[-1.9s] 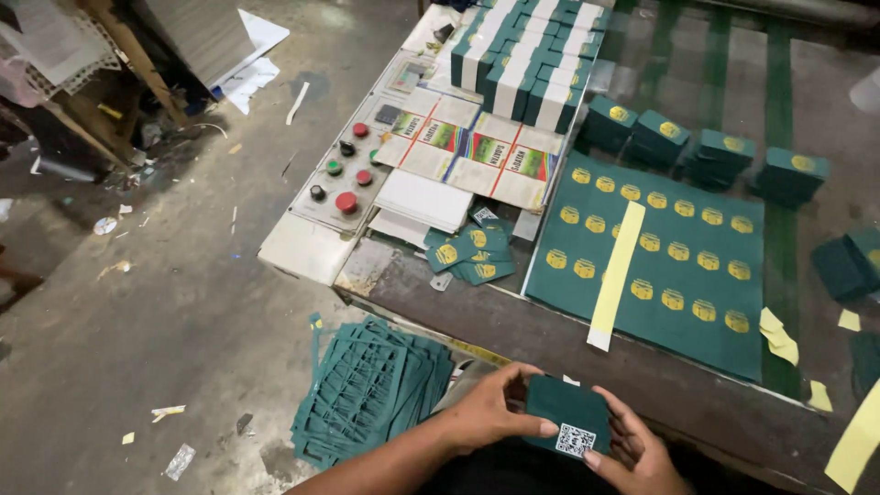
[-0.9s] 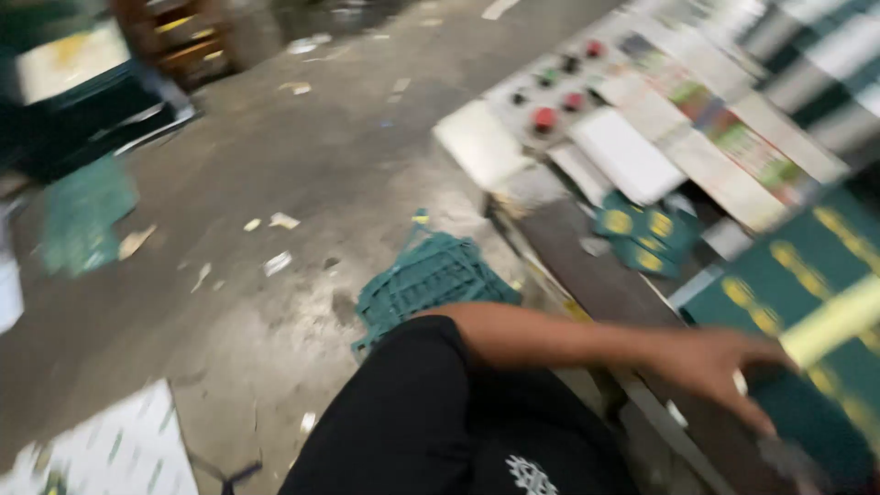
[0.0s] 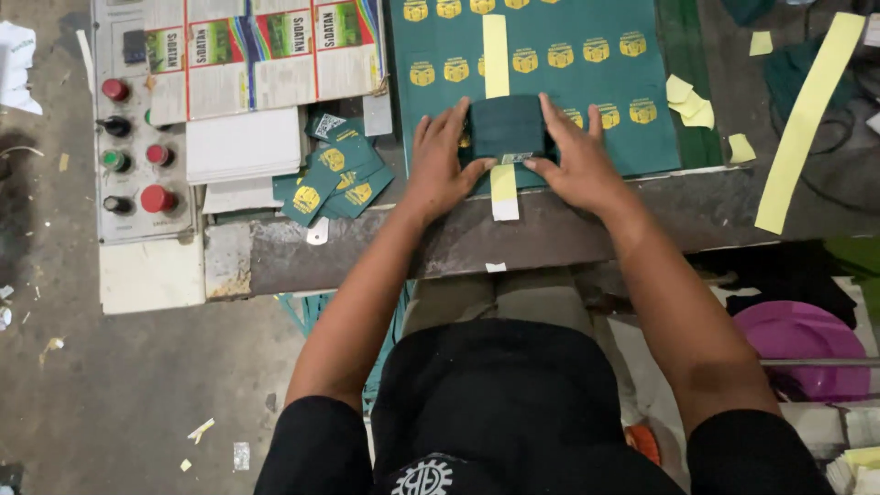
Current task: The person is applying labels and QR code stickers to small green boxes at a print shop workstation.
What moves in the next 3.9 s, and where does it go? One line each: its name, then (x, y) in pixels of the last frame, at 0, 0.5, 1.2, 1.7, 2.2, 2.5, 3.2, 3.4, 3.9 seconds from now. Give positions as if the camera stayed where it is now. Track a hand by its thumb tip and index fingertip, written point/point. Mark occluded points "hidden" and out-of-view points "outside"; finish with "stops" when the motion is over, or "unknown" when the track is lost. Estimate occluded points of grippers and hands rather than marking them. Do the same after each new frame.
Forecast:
yellow and white paper strip: (500, 172) (500, 172) (500, 172) (500, 172) (500, 172) (500, 172) (489, 88) (489, 71) (484, 123)
left hand: (489, 164)/(463, 96) (492, 164)/(458, 107) (501, 151)/(468, 105) (501, 121)/(481, 137) (501, 126)/(468, 138) (496, 144)/(491, 105) (481, 144)/(481, 113) stops
right hand: (527, 165)/(546, 91) (519, 159)/(546, 96) (532, 142)/(554, 86) (529, 117)/(538, 133) (522, 124)/(545, 139) (521, 120)/(542, 136) (493, 69)/(499, 71) (502, 87)/(507, 80) (524, 138)/(500, 128)

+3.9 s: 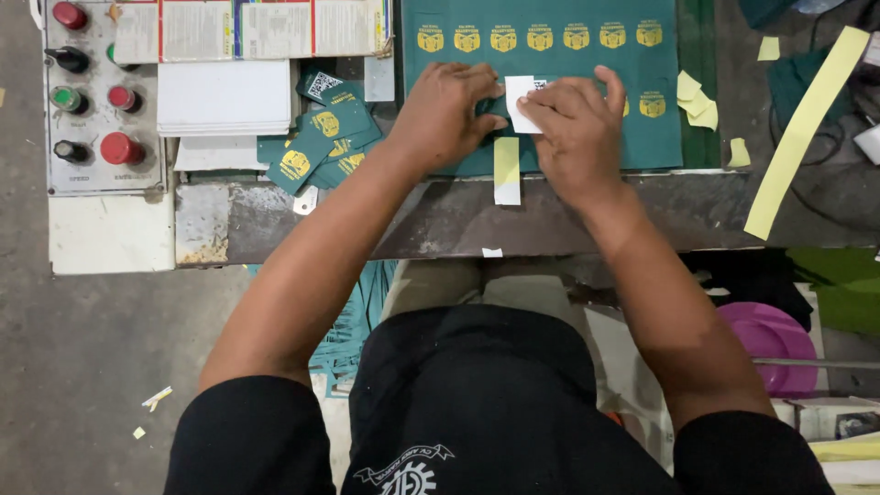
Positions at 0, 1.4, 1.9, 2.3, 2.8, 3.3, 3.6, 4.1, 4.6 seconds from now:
yellow and white paper strip: (518, 110) (510, 122) (509, 114) (515, 106) (508, 109) (504, 107) (496, 105) stops
left hand: (501, 127)/(499, 92) (495, 120)/(506, 89) (497, 124)/(506, 88) (500, 127)/(508, 88) (497, 127)/(505, 89) (497, 127)/(503, 89) (494, 127)/(500, 90) (482, 126)/(501, 92) (483, 126)/(482, 60)
right hand: (544, 123)/(521, 110) (522, 119)/(529, 119) (518, 118)/(530, 116) (519, 118)/(528, 116) (516, 200)/(516, 160) (517, 142)/(520, 141) (524, 115)/(519, 75) (513, 106)/(513, 81) (503, 112)/(509, 69)

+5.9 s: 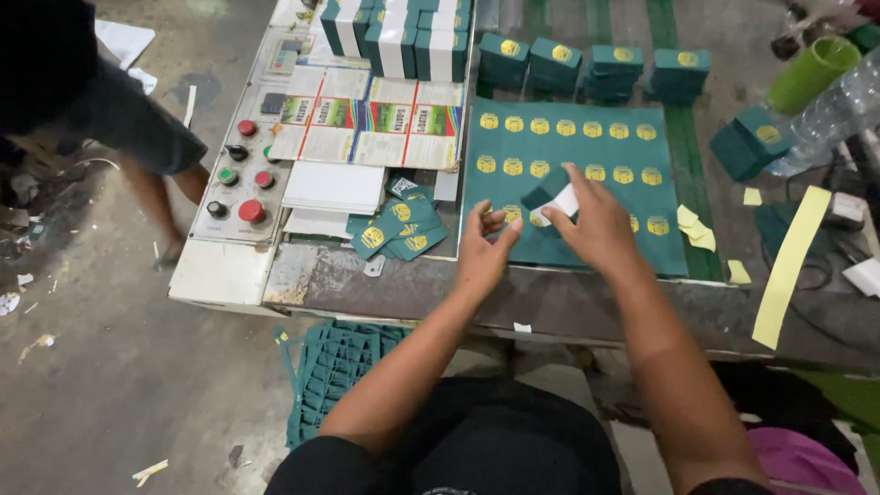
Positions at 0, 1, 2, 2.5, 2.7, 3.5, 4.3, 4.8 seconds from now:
stack of green cards with QR code: (550, 199) (539, 217) (448, 93) (457, 87) stops
yellow and white paper strip: (557, 205) (542, 214) (449, 89) (457, 87) stops
yellow and white paper strip: (787, 265) (787, 265) (787, 265) (787, 265) (787, 265) (787, 265) (810, 275) (815, 241)
left hand: (519, 228)/(488, 205) (518, 224)/(492, 222) (445, 83)/(435, 112) (480, 111)/(435, 109) (481, 110)/(435, 108) (478, 117)/(427, 101) (515, 343)/(510, 318) (536, 346)/(532, 330)
right hand: (546, 216)/(569, 166) (530, 238)/(562, 198) (531, 254)/(550, 215) (532, 252)/(546, 219) (533, 253)/(545, 221) (532, 252)/(543, 224) (778, 309)/(810, 318) (765, 287)/(781, 285)

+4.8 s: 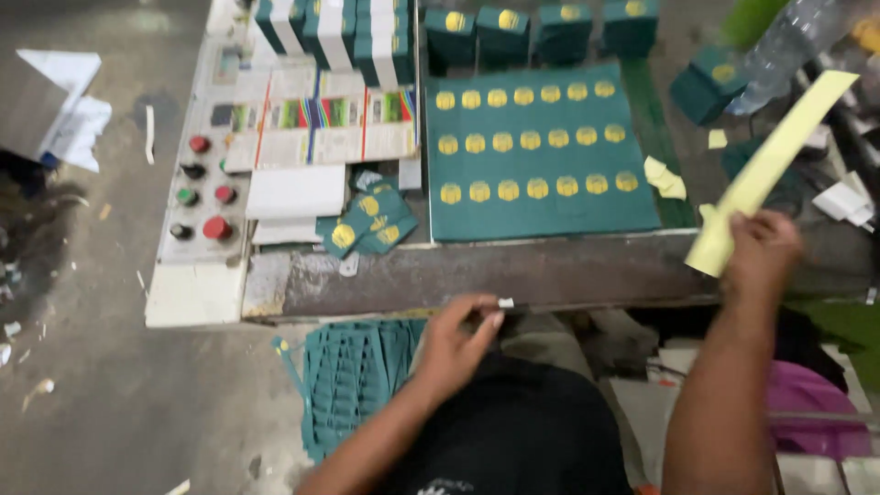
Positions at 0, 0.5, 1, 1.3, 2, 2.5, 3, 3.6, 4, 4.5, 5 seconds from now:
yellow and white paper strip: (767, 168) (540, 222) (541, 211) (516, 196) (497, 205) (481, 207) (490, 204) (499, 203) (492, 204) (496, 199) (516, 214)
left hand: (500, 319)/(495, 303) (518, 298)/(521, 299) (516, 290)/(517, 296) (509, 278)/(512, 279) (515, 285)/(516, 283) (516, 288)/(516, 284) (516, 286)/(515, 282) (510, 284)/(509, 279) (509, 286)/(509, 283) (515, 273)/(518, 282) (525, 258)/(522, 278)
right hand: (727, 222)/(742, 217) (537, 250)/(541, 243) (534, 247)/(541, 238) (527, 269)/(534, 254) (523, 284)/(536, 262) (521, 281)/(535, 262) (522, 279)/(537, 268) (529, 276)/(523, 268) (522, 276)/(519, 271) (526, 277)/(527, 269) (581, 260)/(580, 260)

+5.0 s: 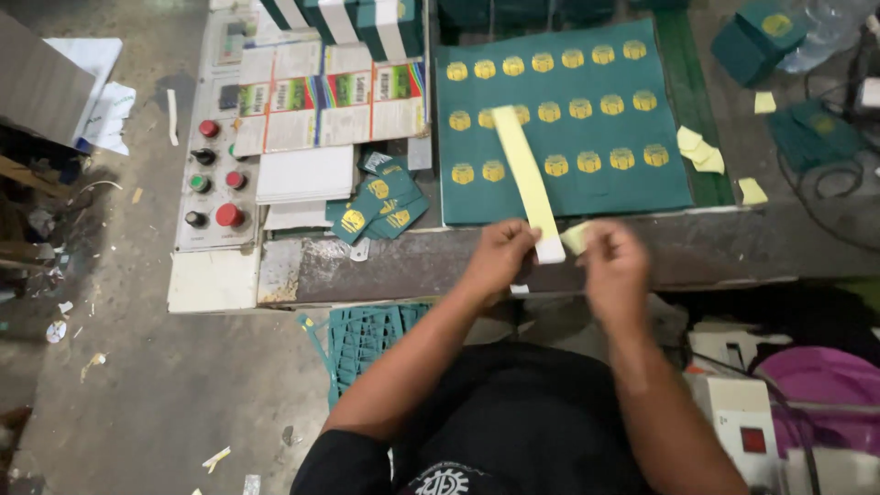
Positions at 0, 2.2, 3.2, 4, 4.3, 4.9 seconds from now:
stack of green cards with gold logo: hidden outside (700, 12) (518, 148) (514, 142) (511, 139)
small yellow backing paper scrap: (576, 238) hidden hidden (742, 161) stops
left hand: (536, 229)/(532, 249) (496, 211)/(497, 215) (500, 202)/(491, 220) (515, 192)/(499, 112) (517, 183)/(492, 101) (515, 180)/(484, 102)
right hand: (595, 230)/(594, 230) (670, 5)/outside (697, 15)/outside (530, 189)/(524, 111) (519, 185)/(518, 99) (521, 127)/(548, 87)

